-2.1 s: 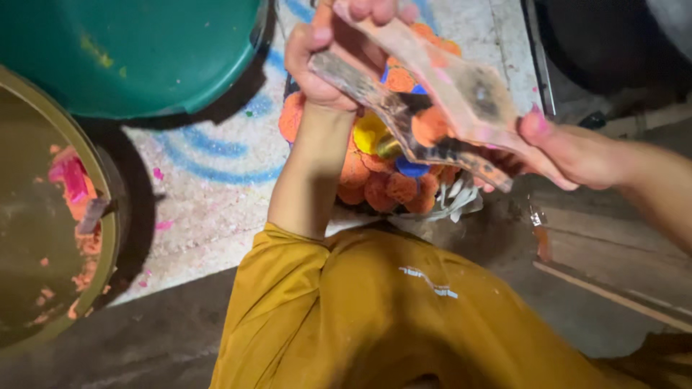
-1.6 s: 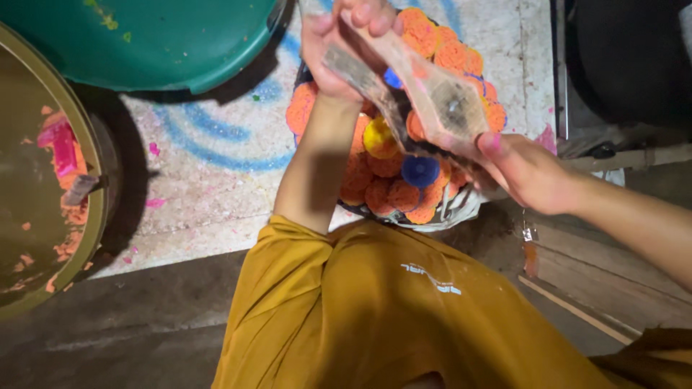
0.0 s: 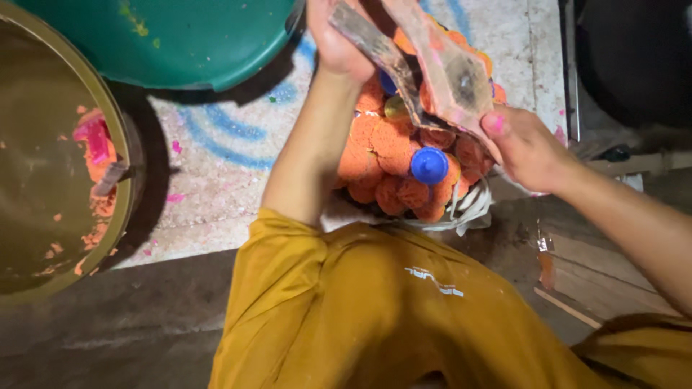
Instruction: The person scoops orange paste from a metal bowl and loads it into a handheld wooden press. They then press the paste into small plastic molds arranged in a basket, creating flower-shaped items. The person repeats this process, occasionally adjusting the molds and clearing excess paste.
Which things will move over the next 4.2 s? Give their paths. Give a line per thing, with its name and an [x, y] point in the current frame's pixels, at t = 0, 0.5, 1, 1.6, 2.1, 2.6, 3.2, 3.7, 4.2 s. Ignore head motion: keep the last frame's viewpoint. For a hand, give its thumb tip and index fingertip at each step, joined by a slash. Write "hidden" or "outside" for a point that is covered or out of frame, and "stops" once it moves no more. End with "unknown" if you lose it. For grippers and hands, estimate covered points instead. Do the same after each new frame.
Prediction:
wooden press with brass nozzle: [441, 92] [487, 78] [472, 144] [469, 127] [478, 127] [486, 123] [490, 125] [539, 139] [322, 330]
left hand: outside [370, 128]/[374, 89] [360, 40]/[427, 38] [364, 47]/[386, 68] [375, 42]/[396, 66] [381, 27]/[405, 55] [400, 33]/[437, 61] [397, 193]/[422, 143] [337, 309]/[348, 280]
right hand: [495, 118]/[478, 141] [528, 123]/[484, 125] [538, 151]/[497, 189] [512, 137]/[523, 184] [521, 140]/[526, 181] [527, 138]/[530, 176] [537, 145]/[534, 180] [575, 174]/[535, 180] [393, 322]/[395, 281]

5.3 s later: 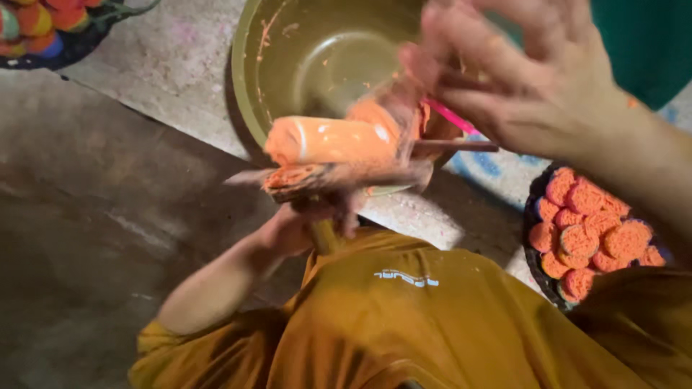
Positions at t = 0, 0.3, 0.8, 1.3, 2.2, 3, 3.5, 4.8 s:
wooden press with brass nozzle: [330, 157] [281, 130] [305, 137] [309, 129] [322, 101] [305, 66] [341, 131] [308, 76]
flat wooden stick: [452, 145] [378, 135] [411, 147] [414, 169] [460, 129] [377, 137] [453, 137] [363, 98]
left hand: [314, 191]/[315, 165] [299, 143]/[292, 119] [313, 136]/[303, 110] [310, 126]/[297, 100] [331, 113]/[330, 86] [322, 83]/[257, 32] [354, 143]/[351, 97] [314, 107]/[288, 70]
right hand: [462, 108]/[450, 81] [407, 143]/[400, 131] [432, 146]/[424, 125] [435, 178]/[434, 177] [449, 142]/[440, 128] [392, 158]/[379, 132] [386, 157]/[388, 144] [387, 132]/[393, 134]

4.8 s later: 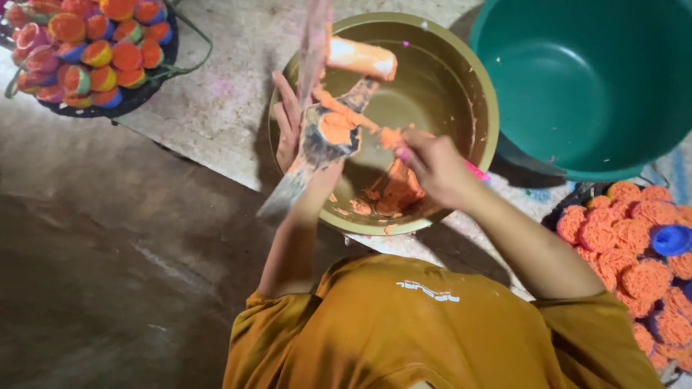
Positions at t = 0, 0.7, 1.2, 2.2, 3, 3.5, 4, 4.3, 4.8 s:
wooden press with brass nozzle: [330, 110] [271, 93] [581, 270] outside outside outside outside outside outside
flat wooden stick: [378, 130] [442, 172] [416, 169] stops
blue plastic mold: [690, 303] [690, 303] [690, 303] [690, 303] outside outside outside hidden hidden
left hand: [334, 136]/[313, 105] [305, 136]/[295, 115] [519, 288]/[532, 264] outside outside outside outside outside outside
right hand: [399, 159]/[404, 162] [416, 185]/[420, 161] outside outside outside outside outside outside outside

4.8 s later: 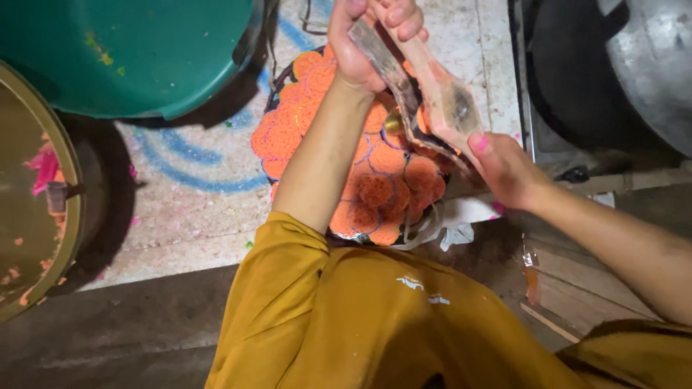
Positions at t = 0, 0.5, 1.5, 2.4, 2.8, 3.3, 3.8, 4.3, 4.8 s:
wooden press with brass nozzle: [435, 113] [451, 107] [500, 169] [509, 195] [484, 163] [422, 91] [461, 74] [399, 102] [457, 43]
blue plastic mold: [333, 102] [333, 102] [333, 102] [344, 109] [351, 112] [341, 110] [345, 110] [351, 124] [359, 121]
left hand: outside/[387, 11] outside/[405, 5] [377, 148]/[385, 140] [361, 130]/[384, 110] [375, 117]/[387, 69] [327, 58]/[338, 54] [337, 110]/[338, 110] outside/[329, 5] [353, 117]/[351, 108]
right hand: [480, 133]/[467, 165] [493, 125]/[478, 161] [514, 218]/[468, 184] [518, 243]/[480, 240] [503, 204]/[460, 204] [478, 96]/[447, 136] [524, 103]/[455, 106] [453, 89]/[432, 137] [517, 59]/[468, 97]

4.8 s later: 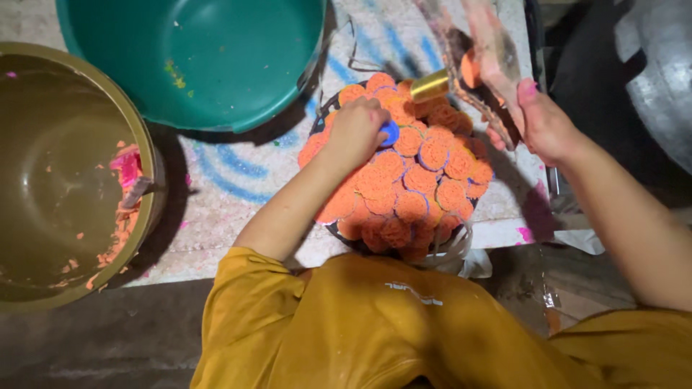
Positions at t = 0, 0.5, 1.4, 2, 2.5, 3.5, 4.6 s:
wooden press with brass nozzle: [476, 70] [470, 83] [402, 102] [400, 94] [408, 93] [213, 301] outside
left hand: [383, 134]/[381, 125] [390, 119]/[384, 97] [305, 32]/[340, 50] [304, 25]/[335, 43] [313, 34]/[363, 41] [244, 311]/[248, 306] [63, 325]/[63, 305]
right hand: [528, 82]/[486, 117] [523, 98]/[472, 123] [441, 104]/[453, 132] [435, 100]/[442, 121] [451, 102]/[458, 126] [289, 285]/[304, 234] outside

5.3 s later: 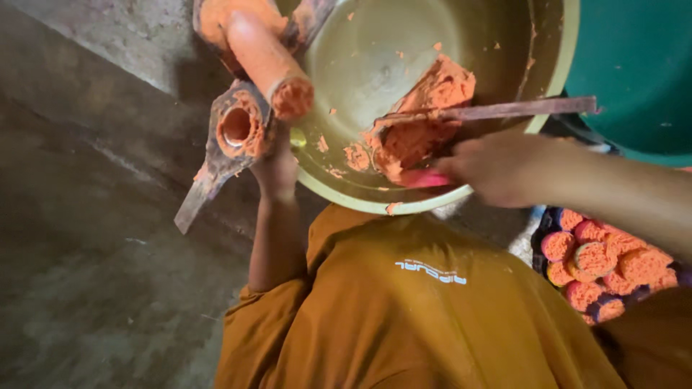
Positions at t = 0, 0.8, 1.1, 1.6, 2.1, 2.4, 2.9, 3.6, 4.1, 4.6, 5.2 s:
wooden press with brass nozzle: [251, 92] [275, 91] [272, 86] [278, 85] [257, 71] [328, 76] [232, 45] [326, 50] [335, 56] [202, 35] [284, 29]
pink plastic scraper: [427, 178] [415, 176] [386, 110] [381, 137] [424, 126] [377, 109] [385, 135] [348, 88] [382, 70] [449, 51] [454, 78]
flat wooden stick: [492, 110] [492, 110] [492, 110] [492, 110] [492, 110] [492, 110] [492, 110] [492, 110] [492, 110] [492, 110] [488, 135]
left hand: [284, 124]/[271, 109] [304, 125]/[295, 109] [304, 122]/[286, 106] [307, 119]/[289, 98] [285, 92]/[264, 73] [348, 98]/[328, 65] [284, 72]/[270, 44] [337, 87]/[330, 56] [358, 94]/[347, 64] [248, 83]/[242, 73] [279, 86]/[263, 42]
right hand: [474, 176]/[434, 168] [452, 168]/[429, 171] [409, 144]/[411, 142] [410, 153]/[392, 143] [458, 144]/[443, 102] [436, 151]/[399, 128] [423, 168]/[409, 132] [387, 120]/[384, 146] [400, 110]/[415, 143] [484, 56]/[486, 43] [516, 155]/[499, 143]

